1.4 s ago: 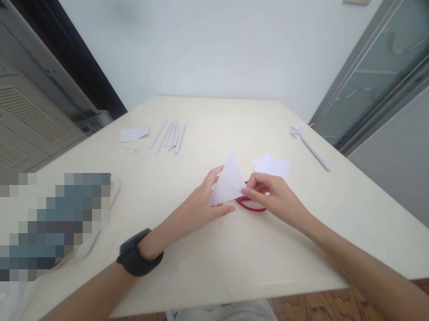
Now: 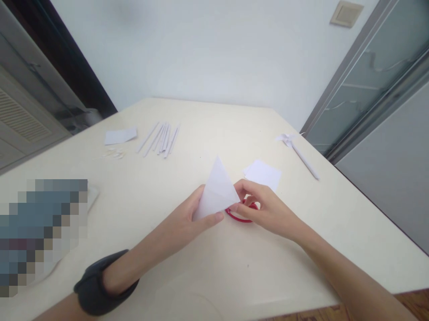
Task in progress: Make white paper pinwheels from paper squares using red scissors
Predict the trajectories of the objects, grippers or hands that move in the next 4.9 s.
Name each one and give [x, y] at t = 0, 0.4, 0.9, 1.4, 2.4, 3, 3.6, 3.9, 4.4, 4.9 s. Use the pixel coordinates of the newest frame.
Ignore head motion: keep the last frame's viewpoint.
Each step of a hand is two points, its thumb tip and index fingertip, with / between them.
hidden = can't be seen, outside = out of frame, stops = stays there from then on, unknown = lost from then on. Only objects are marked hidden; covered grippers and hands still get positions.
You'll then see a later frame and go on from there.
creased white paper square: [217, 192] [233, 207] [229, 204] [230, 205] [230, 202] [231, 204] [230, 207] [230, 206] [231, 203] [233, 201]
left hand: [227, 206]/[226, 190] [232, 224]/[233, 191] [222, 205]/[226, 219] [221, 206]/[228, 202] [224, 210]/[228, 192] [223, 221]/[231, 194] [226, 230]/[234, 199] [232, 235]/[239, 200] [234, 237]/[239, 235] [230, 236]/[233, 240]
right hand: [233, 207]/[234, 205] [236, 205]/[233, 202] [232, 204]/[228, 197] [232, 205]/[225, 198] [240, 194]/[233, 204] [242, 190]/[244, 206] [240, 190]/[246, 205] [242, 185]/[245, 203] [243, 184]/[245, 202] [243, 184]/[248, 200]

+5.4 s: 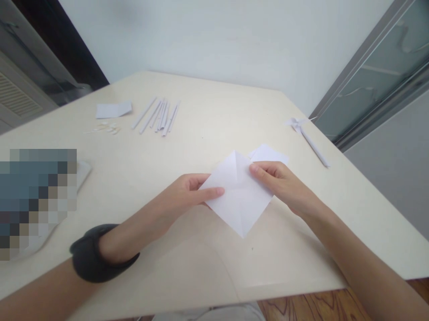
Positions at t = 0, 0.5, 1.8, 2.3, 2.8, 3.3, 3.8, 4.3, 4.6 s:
creased white paper square: [239, 192] [215, 155] [200, 118] [190, 112] [184, 109] [196, 116] [201, 120] stops
red-handled scissors: hidden [237, 188] [256, 167] [265, 165] [243, 182] [240, 186] stops
left hand: [228, 187]/[232, 190] [200, 160]/[186, 177] [167, 140]/[159, 164] [159, 133]/[151, 161] [152, 130]/[145, 159] [164, 134]/[158, 166] [169, 139]/[163, 169] stops
right hand: [251, 165]/[249, 188] [258, 157]/[251, 175] [246, 179]/[246, 181] [271, 158]/[260, 188] [244, 189]/[237, 203] [242, 196]/[231, 204] [242, 197]/[231, 205] [243, 195]/[230, 205] [243, 193]/[228, 203]

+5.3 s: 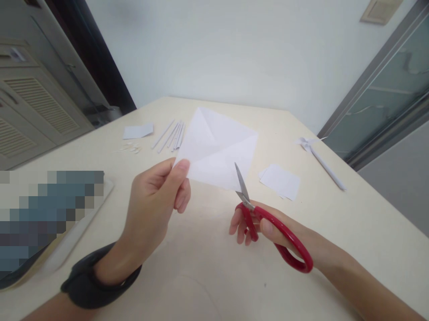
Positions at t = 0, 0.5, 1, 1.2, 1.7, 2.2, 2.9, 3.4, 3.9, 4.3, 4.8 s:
right hand: [257, 221]/[240, 231] [255, 219]/[241, 231] [251, 216]/[244, 235] [249, 218]/[244, 235] [246, 223]/[246, 236] [246, 228]/[253, 238] [247, 225]/[265, 247] [247, 225]/[263, 248] [246, 226]/[265, 249] [246, 225]/[266, 246] [252, 229]/[270, 249]

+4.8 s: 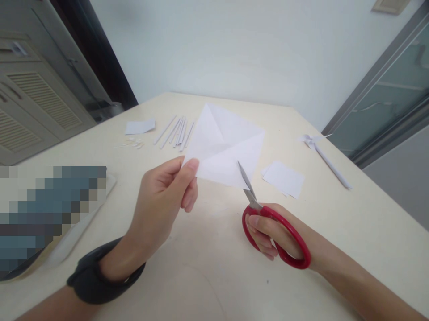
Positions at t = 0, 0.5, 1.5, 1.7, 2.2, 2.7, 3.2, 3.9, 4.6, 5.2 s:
creased white paper square: [225, 144] [224, 144] [230, 146] [231, 147] [232, 151] [236, 151] [235, 151] [233, 152] stops
left hand: [197, 164]/[185, 192] [196, 162]/[186, 192] [197, 166]/[183, 197] [199, 168]/[185, 197] [202, 169]/[187, 201] stops
right hand: [255, 226]/[274, 246] [252, 223]/[275, 239] [261, 209]/[275, 234] [263, 209]/[279, 233] [262, 209]/[280, 231] [256, 212]/[281, 228] [253, 214]/[276, 230] [255, 210]/[276, 242] [256, 207]/[276, 253] [255, 210]/[275, 255]

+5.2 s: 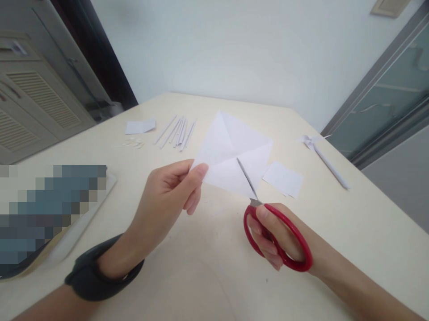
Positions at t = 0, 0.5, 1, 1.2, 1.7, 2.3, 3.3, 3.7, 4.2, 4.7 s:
creased white paper square: [233, 154] [233, 156] [232, 158] [232, 157] [232, 158] [205, 133] [231, 222] [243, 188] [238, 187] [216, 167]
red-handled scissors: [260, 210] [258, 210] [255, 211] [254, 211] [252, 213] [250, 217] [271, 188] [289, 180] [285, 182] [282, 182]
left hand: [204, 170]/[188, 199] [204, 167]/[188, 195] [203, 168]/[191, 194] [202, 168]/[189, 194] [203, 168]/[191, 195] [180, 152]/[172, 176] [217, 183]/[191, 211] [234, 217]/[223, 236] [245, 218]/[234, 247] [227, 196]/[208, 226]
right hand: [255, 209]/[274, 254] [248, 211]/[270, 242] [251, 214]/[264, 244] [259, 219]/[260, 244] [262, 221]/[241, 238] [250, 220]/[249, 240] [255, 213]/[262, 209] [266, 196]/[270, 201] [263, 195]/[266, 197] [280, 183]/[272, 208]

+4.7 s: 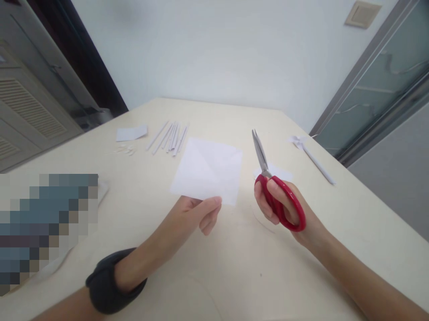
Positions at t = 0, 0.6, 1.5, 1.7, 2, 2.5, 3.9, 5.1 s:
creased white paper square: [208, 170] [187, 164] [201, 170] [199, 169] [200, 170] [197, 171] stops
red-handled scissors: [269, 181] [251, 206] [247, 219] stops
left hand: [220, 197]/[203, 226] [206, 188]/[190, 215] [213, 195]/[198, 224] [213, 195]/[198, 224] [214, 195]/[201, 223] [214, 195]/[201, 222] [214, 196]/[201, 227] [209, 191]/[197, 219]
right hand: [268, 181]/[262, 205] [259, 212]/[241, 230] [253, 227]/[246, 250] [254, 222]/[246, 250] [256, 221]/[241, 253] [259, 219]/[238, 257] [238, 228]/[261, 256] [237, 234]/[247, 248]

